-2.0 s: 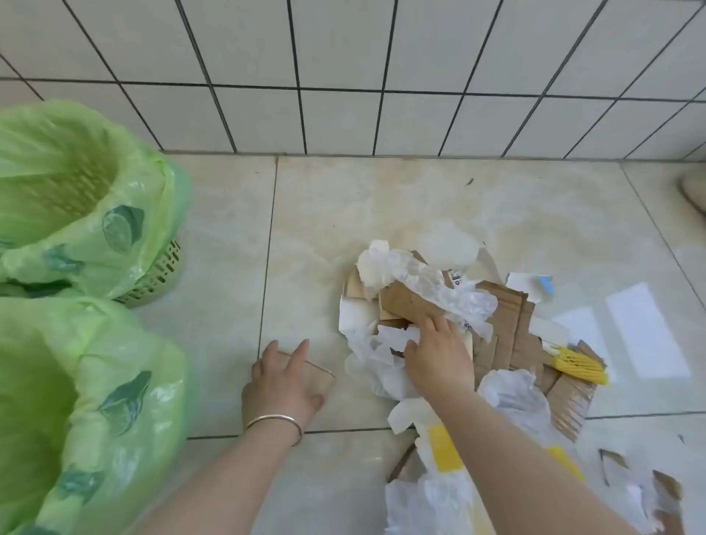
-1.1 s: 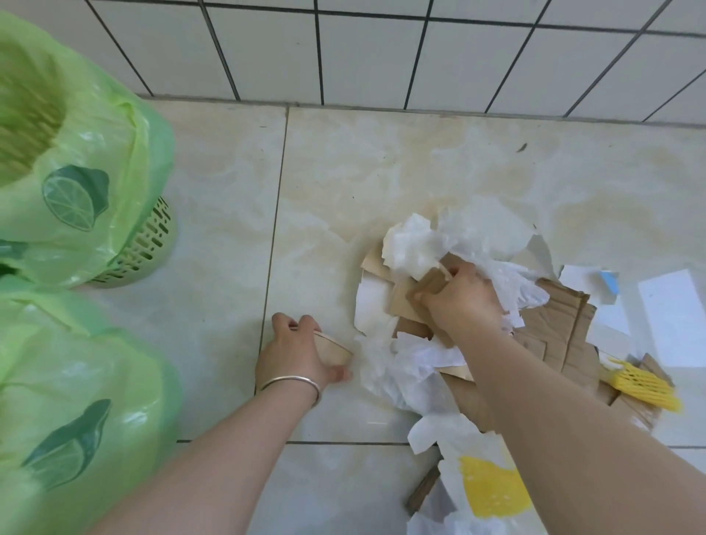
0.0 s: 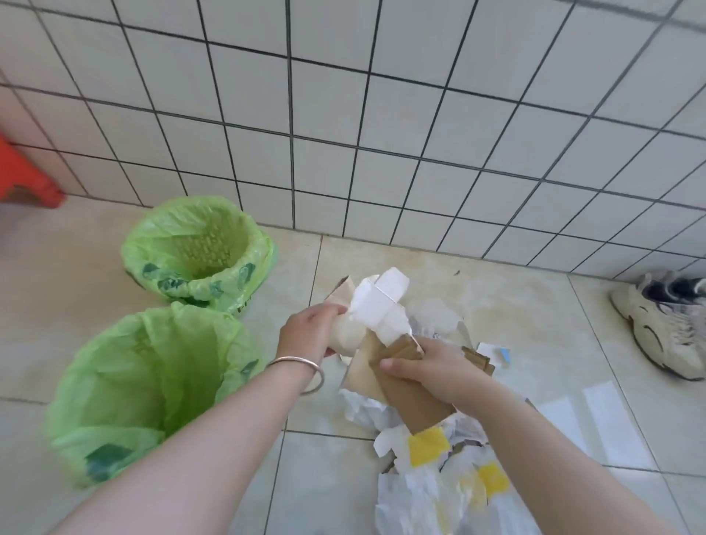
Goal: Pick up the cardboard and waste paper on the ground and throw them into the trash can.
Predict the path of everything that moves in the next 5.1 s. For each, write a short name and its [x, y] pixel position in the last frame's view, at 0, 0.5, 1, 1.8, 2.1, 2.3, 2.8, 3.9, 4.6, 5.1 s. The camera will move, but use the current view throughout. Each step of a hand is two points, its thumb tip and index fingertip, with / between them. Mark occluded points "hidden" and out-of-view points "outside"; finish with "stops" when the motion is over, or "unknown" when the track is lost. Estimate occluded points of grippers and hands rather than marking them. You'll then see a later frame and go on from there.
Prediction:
small tan and white card scrap: [359, 303] [166, 290] [146, 357] [150, 401] [150, 401] hidden hidden hidden hidden hidden
folded brown cardboard scrap: [404, 382] [258, 374] [171, 357] [184, 407] [184, 407] hidden hidden hidden hidden hidden
white torn paper with blue edge: hidden hidden [359, 346] [359, 346] [359, 346] [359, 346] [361, 353] [357, 343] [379, 421] [384, 415]
large cardboard piece with pale tip: hidden hidden hidden hidden hidden [390, 369] [385, 377] [443, 362] [436, 432] [437, 412]
left hand: [338, 311]/[351, 314] [152, 293]/[151, 293] [140, 375]/[142, 371] [320, 364]/[333, 361] [364, 366]/[371, 364] [347, 355]/[349, 351] [344, 338]/[337, 339] [333, 334]/[327, 328] [372, 404]/[370, 393] [375, 393]/[376, 391]
right hand: [380, 361]/[384, 355] [236, 350]/[251, 345] [171, 371]/[184, 364] [335, 368]/[328, 360] [405, 380]/[396, 372] [409, 370]/[401, 361] [383, 377]/[398, 360] [452, 343]/[448, 335] [418, 392]/[424, 377] [416, 390]/[426, 384]

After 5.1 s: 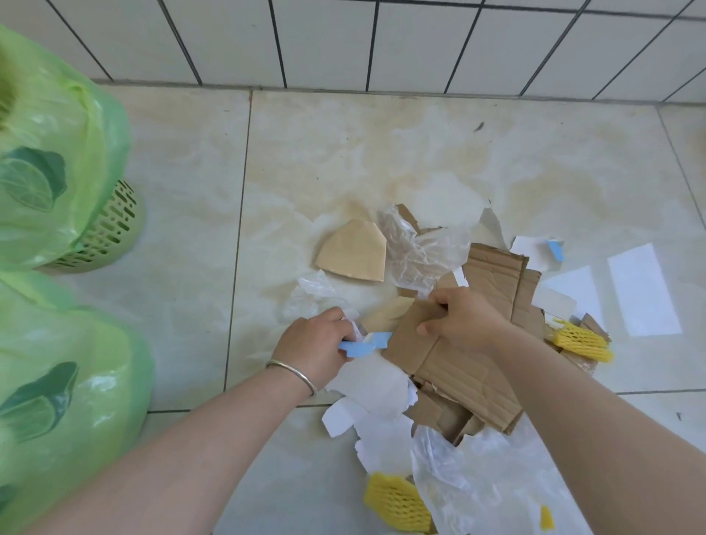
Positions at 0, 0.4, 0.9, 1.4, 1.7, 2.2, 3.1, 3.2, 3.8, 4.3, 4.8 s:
white torn paper with blue edge: [371, 370] [382, 334] [89, 285] hidden outside outside outside outside hidden hidden hidden
large cardboard piece with pale tip: [452, 364] [526, 351] [375, 298] hidden outside outside outside stops
rounded tan card piece: [354, 250] [354, 250] [354, 250] [354, 250] [354, 250] [354, 250] [354, 250] [354, 250] [364, 250] [371, 256] [361, 267]
notched cardboard with white label: hidden hidden hidden hidden hidden hidden [462, 326] [462, 326] [433, 295] [418, 293] [468, 271]
left hand: [353, 341]/[355, 335] [355, 324]/[356, 324] [60, 257]/outside outside outside outside [337, 356]/[349, 329] [357, 344]/[355, 306] [354, 251]/[349, 209] [371, 256]/[358, 214] [362, 257]/[347, 262]
right hand: [417, 330]/[433, 324] [499, 285]/[506, 281] [361, 147]/[360, 86] unknown

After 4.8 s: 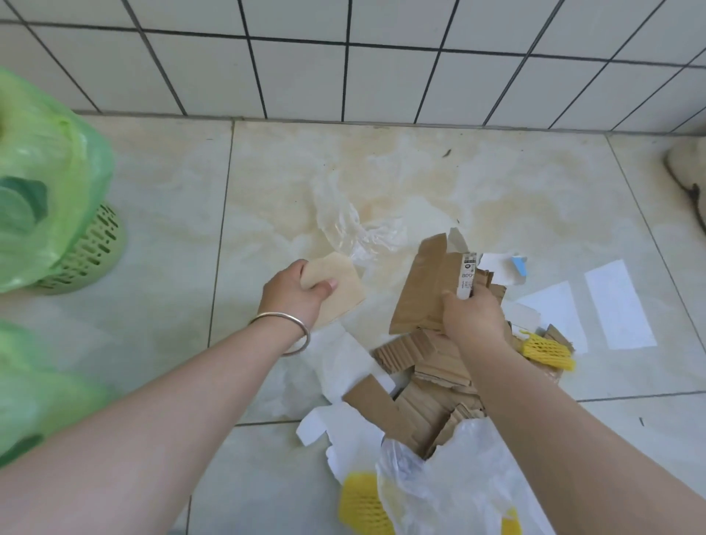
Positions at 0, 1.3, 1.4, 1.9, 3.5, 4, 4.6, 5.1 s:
rounded tan card piece: [334, 285] [322, 414] [324, 400] [324, 365] outside outside hidden hidden
notched cardboard with white label: [435, 287] [422, 337] [418, 331] [380, 339] outside outside outside hidden
white flattened carton paper: [344, 359] [344, 359] [344, 359] [320, 346] outside outside hidden hidden
left hand: [333, 275]/[321, 280] [320, 406]/[305, 391] [326, 400]/[306, 380] [333, 383]/[315, 349] unknown
right hand: [449, 289]/[449, 294] [430, 353]/[444, 338] [427, 344]/[440, 334] [390, 346]/[400, 339] outside outside outside/[4, 463] [29, 467]/[36, 422]

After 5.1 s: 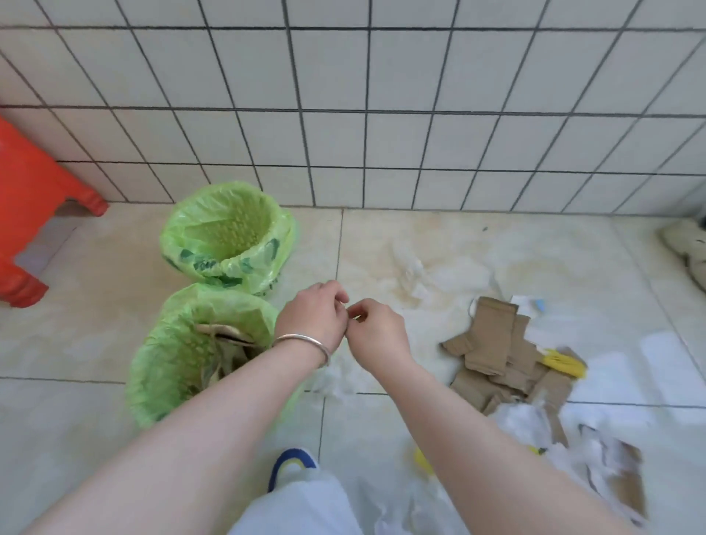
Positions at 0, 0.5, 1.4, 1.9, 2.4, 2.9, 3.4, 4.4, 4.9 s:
small corrugated cardboard scrap: [456, 345] [462, 343] [471, 339] [451, 339] [468, 341] [467, 342] [411, 333] hidden hidden
long rectangular cardboard piece: [491, 334] [491, 334] [491, 334] [493, 335] [479, 339] [479, 336] [422, 314] [198, 329] [230, 344]
short rectangular cardboard piece: [521, 344] [521, 344] [521, 329] [525, 334] [518, 345] [519, 334] [491, 303] [227, 351] [246, 378]
left hand: [336, 300]/[345, 296] [484, 347]/[496, 347] [481, 344]/[466, 339] [471, 327]/[464, 333] [482, 327]/[479, 327] [477, 330]/[477, 318] [420, 305]/[411, 305] [190, 369]/[187, 354] [201, 382]/[207, 381]
right hand: [352, 320]/[341, 314] [503, 352]/[489, 348] [514, 340]/[521, 342] [515, 343]/[507, 346] [526, 348]/[524, 359] [521, 338]/[529, 339] [508, 302]/[498, 298] [242, 348]/[245, 328] [270, 377]/[278, 365]

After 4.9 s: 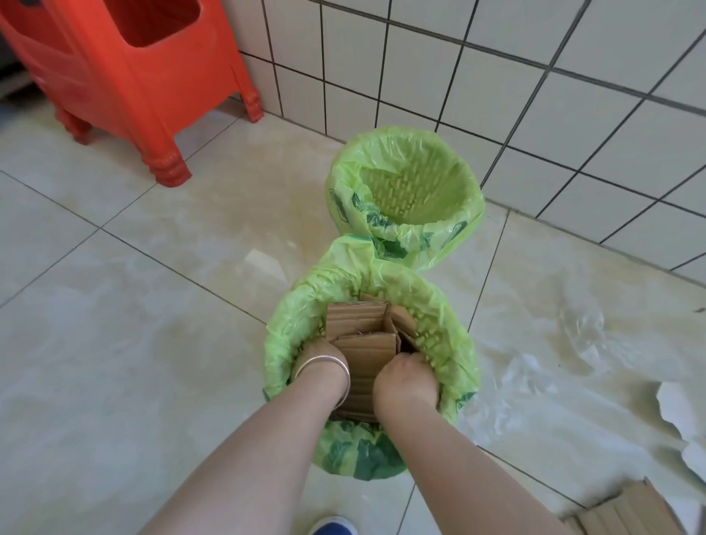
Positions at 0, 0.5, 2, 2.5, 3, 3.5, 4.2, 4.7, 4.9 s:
short rectangular cardboard piece: [366, 373] [386, 380] stops
wide creased cardboard piece: [629, 513] [629, 513] [650, 533] outside outside outside outside outside outside
left hand: [316, 352]/[316, 350] [392, 342]/[375, 334] [610, 515]/[592, 475] outside/[599, 482] outside/[617, 510] outside/[597, 519] outside [689, 507]/[684, 483] outside
right hand: [398, 387]/[403, 372] [475, 385]/[454, 378] outside outside outside outside outside outside outside

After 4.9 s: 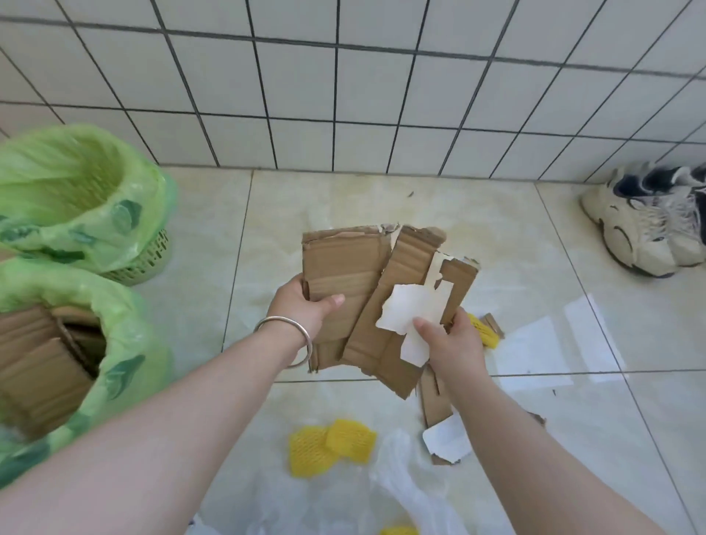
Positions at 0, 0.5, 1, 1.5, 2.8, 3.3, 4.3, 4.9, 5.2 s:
wide creased cardboard piece: [340, 287] [48, 257] outside outside outside hidden hidden hidden hidden
cardboard strips with white paper scrap: [410, 309] [204, 253] outside outside outside hidden hidden hidden hidden
white card with serrated edge: [448, 438] [448, 438] [448, 438] [448, 438] [448, 438] [448, 438] [468, 430] [463, 395] [447, 385]
folded brown cardboard flap: [532, 451] [532, 451] [532, 451] [532, 451] [532, 451] [532, 451] [532, 451] [563, 442] [563, 450]
left hand: [342, 295]/[334, 277] [158, 263]/[142, 255] outside [3, 390]/[19, 380] [279, 366]/[301, 340] [376, 433]/[398, 423] [453, 431]/[443, 409] [459, 400]/[440, 399] [443, 397]/[428, 392]
right hand: [419, 316]/[426, 304] [232, 254]/[241, 238] outside [67, 343]/[78, 332] [333, 370]/[328, 372] [462, 446]/[453, 453] [489, 440]/[501, 413] [518, 446]/[558, 446] [540, 467]/[559, 454]

